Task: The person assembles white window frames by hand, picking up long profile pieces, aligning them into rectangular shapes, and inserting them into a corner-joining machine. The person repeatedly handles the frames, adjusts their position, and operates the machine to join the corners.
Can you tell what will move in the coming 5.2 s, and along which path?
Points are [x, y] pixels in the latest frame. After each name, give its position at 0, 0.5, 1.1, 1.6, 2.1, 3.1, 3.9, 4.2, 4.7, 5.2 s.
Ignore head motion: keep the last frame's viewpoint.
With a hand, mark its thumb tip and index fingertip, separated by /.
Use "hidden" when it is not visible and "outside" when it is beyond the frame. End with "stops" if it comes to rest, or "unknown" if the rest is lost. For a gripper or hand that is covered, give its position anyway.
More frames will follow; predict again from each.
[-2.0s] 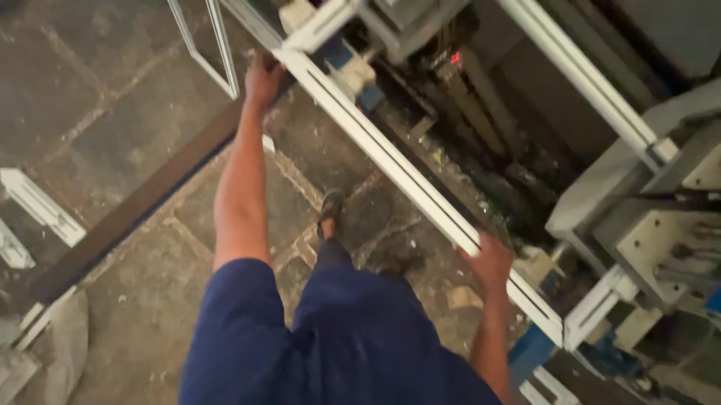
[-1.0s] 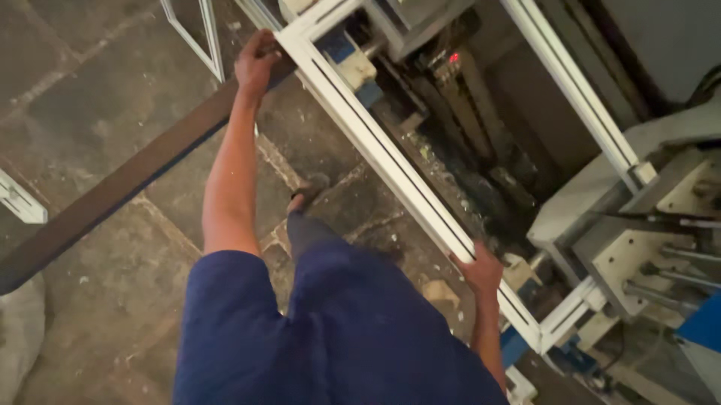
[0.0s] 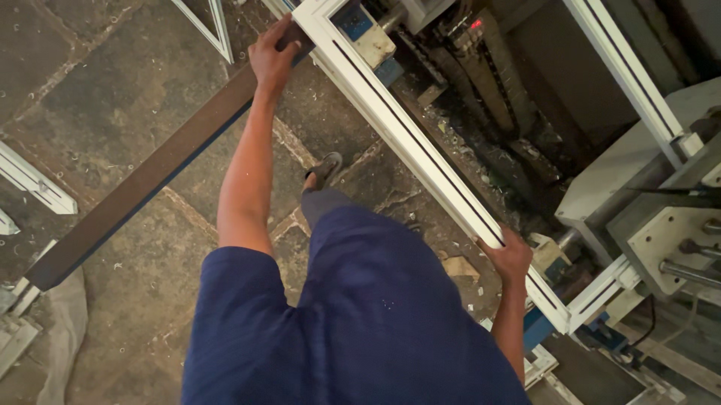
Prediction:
left hand: [303, 40]/[293, 2] [303, 42]/[292, 3] [304, 49]/[293, 3] [305, 48]/outside [306, 51]/[295, 2] [302, 43]/outside [291, 15]/[288, 11] [290, 13]/[289, 2] [299, 2]/[302, 13] outside/[297, 4]

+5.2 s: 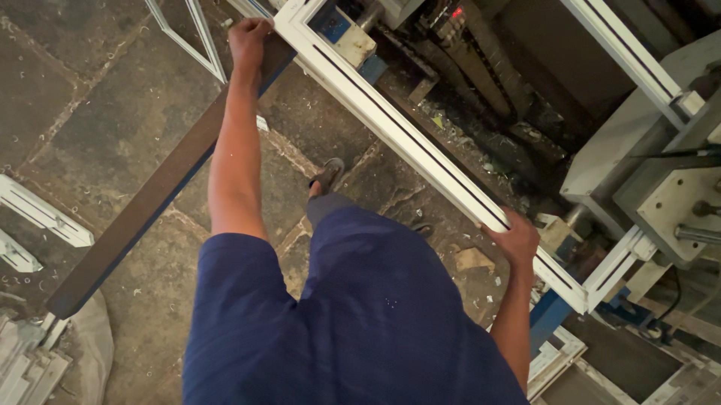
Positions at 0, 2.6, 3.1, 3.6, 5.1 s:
long white mitred profile: [428, 164] [415, 157] [413, 141] [395, 129] [372, 101]
right hand: [480, 225]/[502, 208] [483, 232]/[507, 217] [502, 216]/[514, 207] [506, 222]/[513, 218] [322, 42]/[326, 52]

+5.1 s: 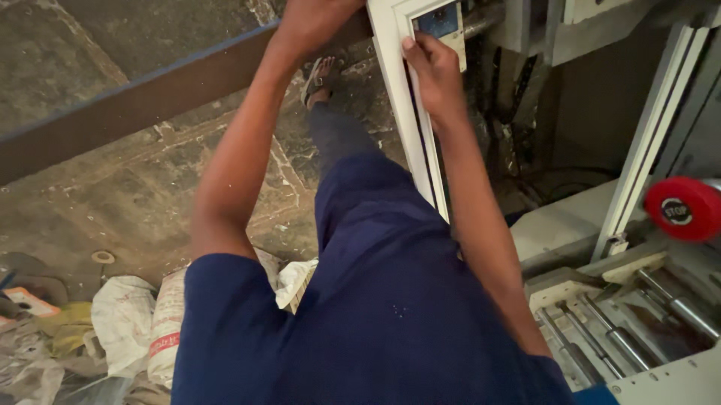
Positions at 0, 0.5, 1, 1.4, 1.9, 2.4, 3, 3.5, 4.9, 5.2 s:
right hand: [409, 44]/[401, 40] [409, 36]/[396, 42] [408, 35]/[395, 42] [404, 33]/[394, 33] [396, 37]/[388, 38] [369, 53]/[399, 39] [373, 53]/[403, 29] stops

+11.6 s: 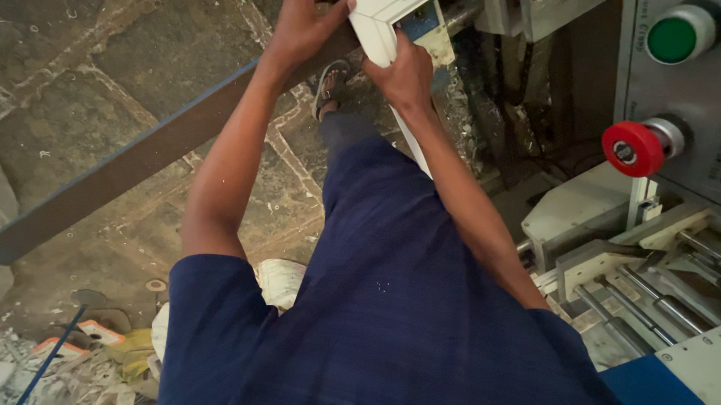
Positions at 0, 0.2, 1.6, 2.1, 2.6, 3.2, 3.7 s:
long white mitred profile: [415, 146] [415, 148] [415, 144] [418, 151] [419, 162] [460, 221] [458, 237]
right hand: [366, 56]/[386, 34] [367, 57]/[387, 35] [365, 56]/[385, 39] [368, 51]/[391, 36] [361, 43]/[386, 23] [361, 95]/[398, 44] [417, 199]/[444, 180]

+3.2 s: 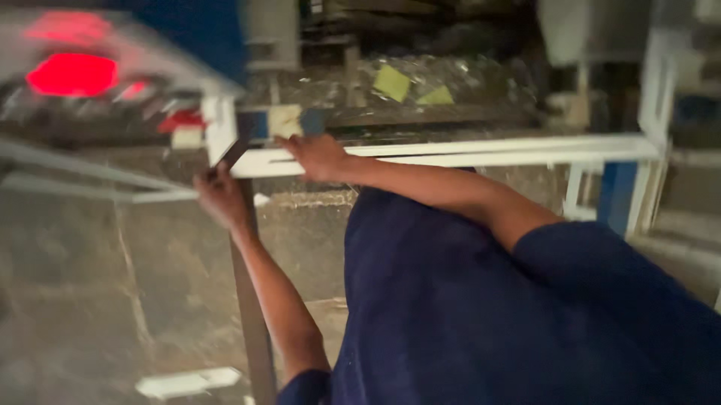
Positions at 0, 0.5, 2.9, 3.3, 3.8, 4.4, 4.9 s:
long white mitred profile: [439, 154] [474, 158] [467, 166] stops
short white mitred profile: [221, 124] [221, 124] [221, 124] [221, 124] [221, 124] [208, 120] [239, 139]
short white mitred profile: [657, 90] [657, 90] [657, 90] [657, 90] [657, 90] [662, 56] [668, 76]
left hand: [222, 161]/[215, 170] [208, 164]/[198, 167] outside [239, 21]/outside [242, 33]/[225, 21] [231, 35]/[176, 21] [269, 148]/[226, 163]
right hand: [300, 179]/[274, 135] [439, 169]/[434, 134] outside outside [704, 46]/outside [653, 54]/[688, 31] [641, 111]/[655, 98]

